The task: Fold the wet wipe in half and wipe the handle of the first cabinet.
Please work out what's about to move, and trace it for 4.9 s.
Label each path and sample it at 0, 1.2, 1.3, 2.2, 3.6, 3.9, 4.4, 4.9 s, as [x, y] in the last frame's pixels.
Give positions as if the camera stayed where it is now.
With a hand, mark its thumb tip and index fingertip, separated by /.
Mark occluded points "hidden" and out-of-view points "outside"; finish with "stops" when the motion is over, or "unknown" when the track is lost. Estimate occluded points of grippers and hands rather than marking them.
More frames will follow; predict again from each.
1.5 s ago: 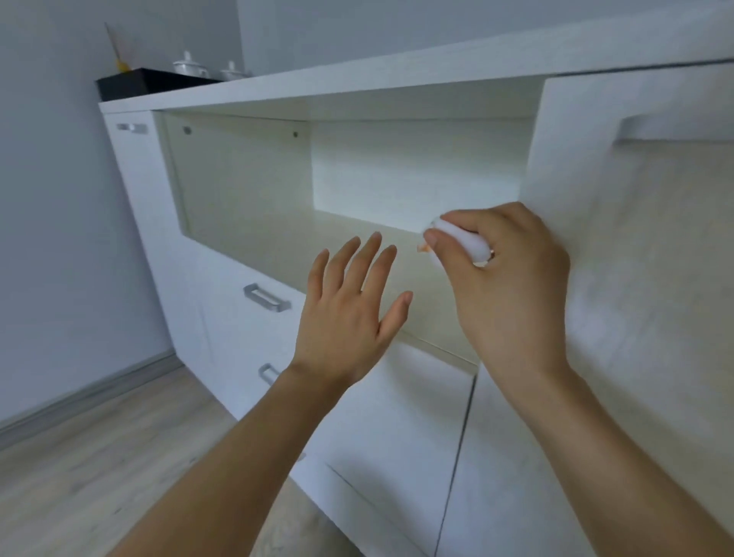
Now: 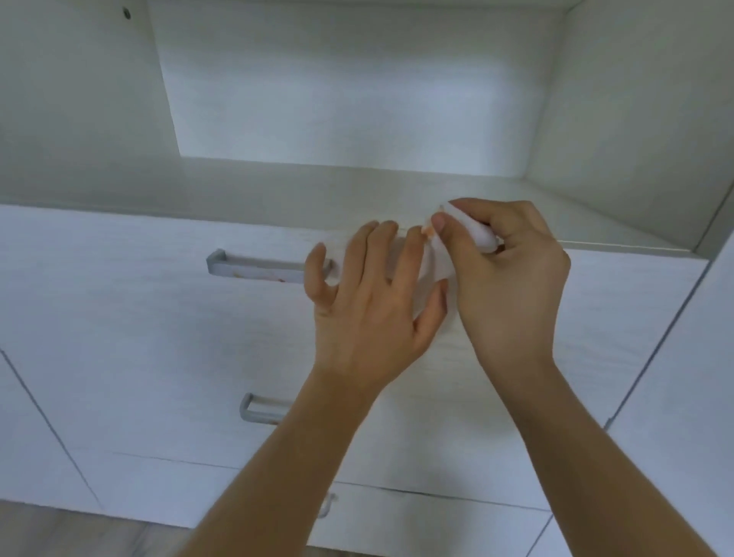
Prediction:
white stained wet wipe: [461, 233] [358, 276] [327, 274] [328, 288] [297, 281] [303, 280] [293, 283] [275, 275]
left hand: [426, 260]/[398, 237] [270, 301]/[192, 207] [271, 300]/[190, 207] [274, 292]/[186, 206] [269, 301]/[194, 222] [267, 300]/[199, 236] stops
right hand: [442, 213]/[443, 200] [343, 262]/[338, 258] [336, 264]/[324, 256] [334, 292]/[332, 270] [294, 271]/[287, 257] [294, 275]/[293, 257] [289, 278]/[283, 264] [275, 276]/[271, 259]

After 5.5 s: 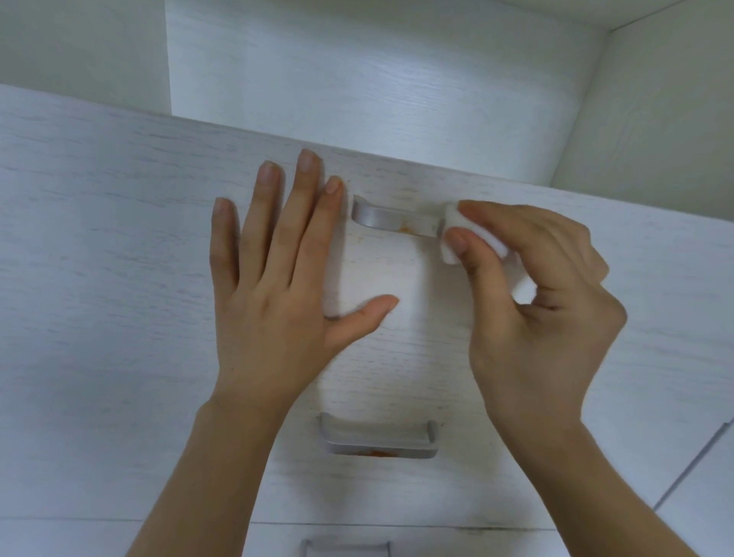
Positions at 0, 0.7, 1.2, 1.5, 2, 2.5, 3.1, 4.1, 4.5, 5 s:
white stained wet wipe: [470, 231] [429, 224] [440, 219] [413, 221] [418, 216] [411, 222] [363, 204] [540, 238] [527, 251] [477, 365]
left hand: [392, 274]/[317, 175] [394, 274]/[320, 176] [391, 274]/[319, 179] [391, 271]/[321, 179] [392, 272]/[323, 178] [391, 268]/[322, 176] [354, 247]/[308, 170] [392, 272]/[318, 174] [393, 273]/[333, 180] [344, 335]/[315, 260]
right hand: [453, 228]/[456, 206] [423, 227]/[424, 203] [430, 226]/[435, 200] [408, 227]/[406, 201] [415, 220]/[413, 194] [405, 224]/[404, 198] [333, 202]/[342, 180] [533, 222]/[543, 206] [533, 239]/[551, 212] [478, 353]/[485, 333]

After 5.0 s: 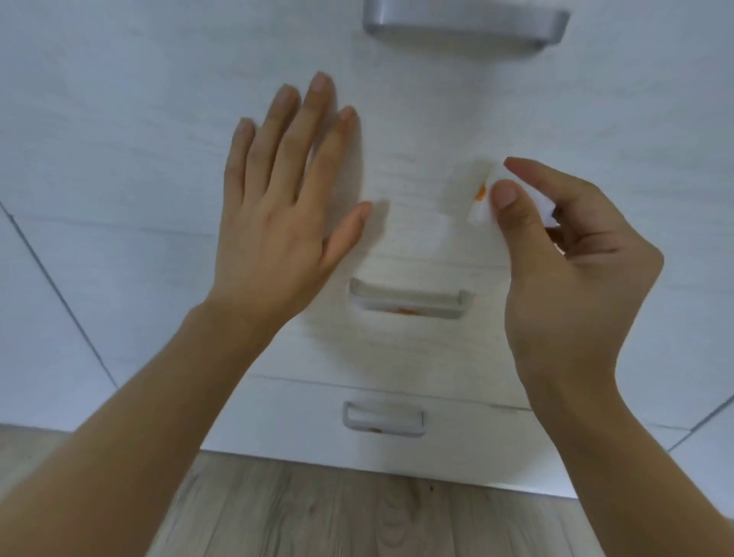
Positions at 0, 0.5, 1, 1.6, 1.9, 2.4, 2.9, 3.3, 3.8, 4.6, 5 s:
white stained wet wipe: [505, 196] [516, 297] [470, 314] [471, 318] [469, 309] [449, 328] [429, 316] [411, 312] [424, 310] [396, 306] [387, 309]
left hand: [364, 184]/[333, 104] [360, 312]/[317, 240] [364, 305]/[322, 240] [367, 306]/[320, 242] [366, 306]/[321, 240] [364, 303]/[321, 239] [369, 304]/[328, 241] stops
right hand: [506, 182]/[514, 156] [499, 288]/[515, 275] [481, 302]/[484, 283] [468, 317]/[479, 299] [456, 313]/[479, 288] [446, 325]/[470, 304] [437, 314]/[439, 305] [421, 313]/[420, 302] [429, 317]/[433, 305] [400, 309]/[401, 296] [388, 306]/[389, 298]

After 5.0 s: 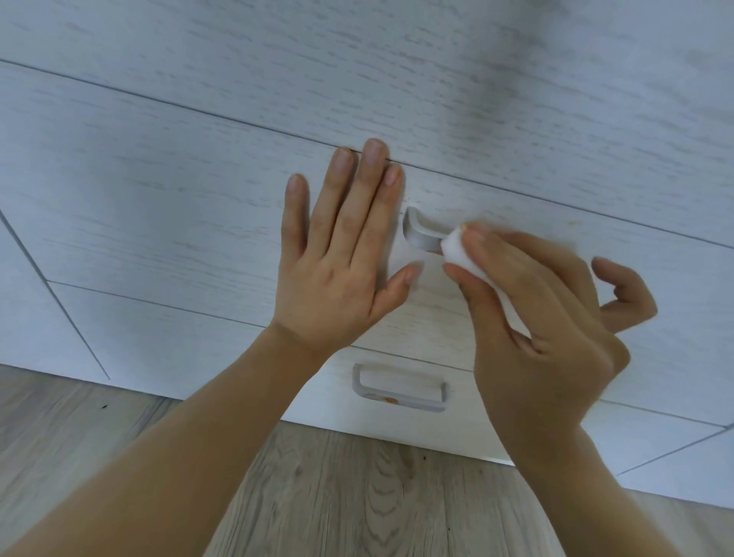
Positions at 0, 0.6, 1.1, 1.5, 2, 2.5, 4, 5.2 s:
white stained wet wipe: [461, 253] [504, 243] [456, 273] [447, 234] [454, 247] [429, 241] [410, 223] [550, 277]
left hand: [416, 250]/[379, 156] [415, 251]/[381, 159] [416, 253]/[386, 159] [414, 247]/[385, 158] [411, 248]/[385, 160] [414, 250]/[388, 161] [377, 246]/[351, 171] [370, 246]/[342, 166]
right hand: [461, 250]/[471, 237] [488, 246]/[509, 223] [445, 264]/[435, 254] [457, 236]/[460, 211] [461, 248]/[459, 221] [437, 242]/[437, 219] [408, 193]/[418, 214] [574, 258]/[550, 259]

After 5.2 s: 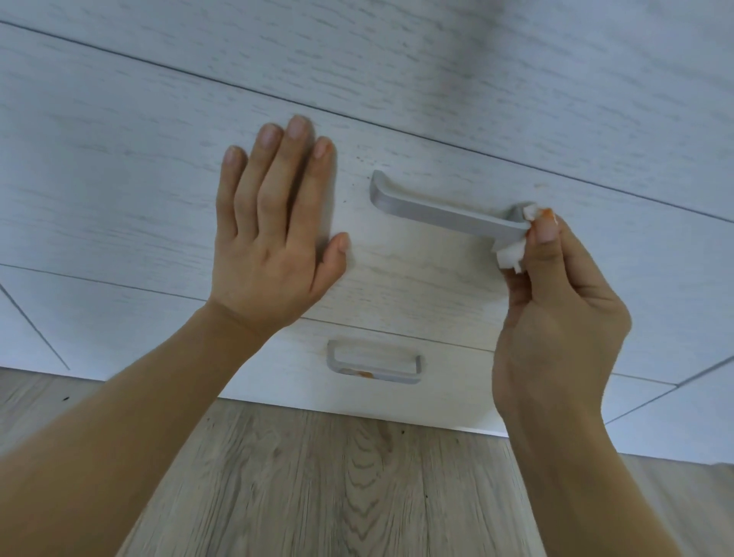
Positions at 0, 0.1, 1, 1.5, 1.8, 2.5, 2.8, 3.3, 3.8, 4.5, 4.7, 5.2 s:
white stained wet wipe: [517, 240] [519, 244] [431, 374] [422, 377] [418, 390] [384, 373] [389, 376] [392, 380] [391, 373] [374, 375] [379, 379] [371, 375]
left hand: [339, 215]/[305, 128] [338, 214]/[305, 127] [341, 373]/[303, 315] [352, 367]/[301, 321] [354, 365]/[301, 322] [351, 360]/[303, 325] [349, 353]/[300, 319] [354, 363]/[306, 340] [356, 363]/[306, 341] [356, 363]/[305, 337] [356, 366]/[306, 338] [360, 360]/[308, 336]
right hand: [541, 221]/[517, 222] [552, 227]/[523, 221] [438, 364]/[440, 355] [426, 371]/[431, 360] [422, 382]/[428, 369] [387, 373]/[390, 365] [385, 376]/[393, 370] [389, 382]/[393, 368] [386, 377]/[396, 369] [381, 375]/[378, 364] [387, 378]/[380, 366] [370, 374]/[371, 362]

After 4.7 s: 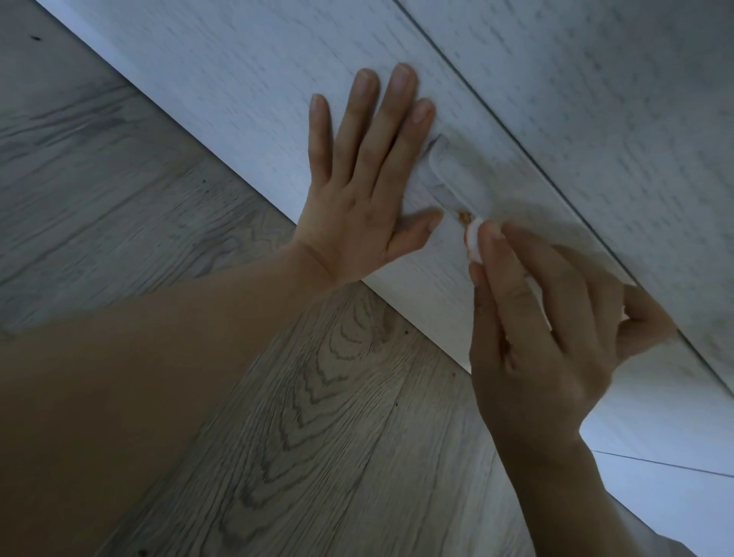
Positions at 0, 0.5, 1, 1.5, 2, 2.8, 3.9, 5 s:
white stained wet wipe: [474, 240] [473, 223] [474, 210] [466, 205] [438, 179] [430, 166] [437, 178] [445, 193]
left hand: [436, 211]/[412, 101] [441, 210]/[415, 104] [441, 209]/[413, 99] [442, 211]/[415, 100] [434, 203]/[415, 96] [434, 204]/[419, 100] [431, 194]/[379, 76] [427, 188]/[376, 74]
right hand: [486, 246]/[493, 221] [475, 220]/[486, 205] [464, 217]/[495, 200] [462, 213]/[487, 198] [434, 195]/[459, 180] [423, 178]/[445, 165] [426, 166]/[446, 171] [429, 167]/[450, 191]

